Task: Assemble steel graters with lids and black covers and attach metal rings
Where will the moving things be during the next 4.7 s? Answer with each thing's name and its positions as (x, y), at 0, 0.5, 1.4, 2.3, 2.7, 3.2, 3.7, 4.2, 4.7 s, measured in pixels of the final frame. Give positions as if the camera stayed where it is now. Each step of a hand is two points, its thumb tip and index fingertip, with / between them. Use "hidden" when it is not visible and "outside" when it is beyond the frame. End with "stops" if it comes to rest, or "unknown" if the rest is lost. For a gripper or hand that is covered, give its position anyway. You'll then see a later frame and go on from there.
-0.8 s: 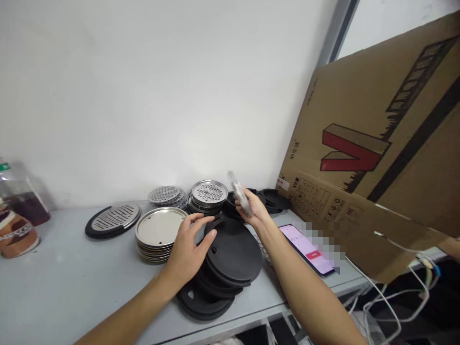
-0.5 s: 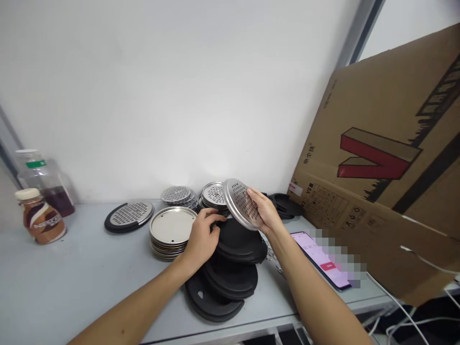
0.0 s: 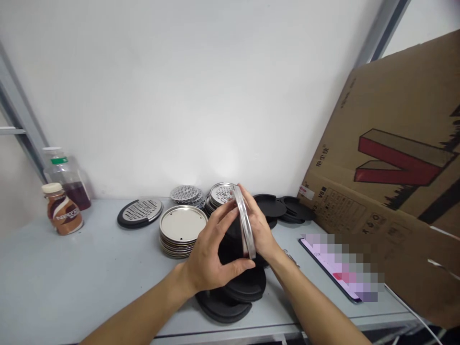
perforated steel grater disc: (246, 221) (255, 209) (237, 206) (227, 191) stops
round steel lid: (241, 222) (232, 217) (191, 223) (184, 221) stops
steel grater disc with shiny lid: (142, 210) (142, 210) (142, 210) (142, 210) (142, 210) (138, 200) (132, 185) (249, 196) (280, 192)
black grater cover: (129, 221) (129, 221) (129, 221) (129, 221) (129, 221) (125, 210) (122, 198) (231, 219) (247, 224)
left hand: (251, 264)/(238, 211) (243, 252)/(241, 207) (195, 205)/(193, 190) (174, 181)/(173, 182) (150, 188)/(144, 187) unknown
right hand: (247, 213)/(240, 186) (264, 195)/(247, 188) (255, 197)/(249, 194) (240, 197)/(245, 192) (252, 199)/(254, 194) (247, 200)/(247, 196) (254, 195)/(252, 191) (258, 194)/(258, 190) (272, 198)/(272, 194)

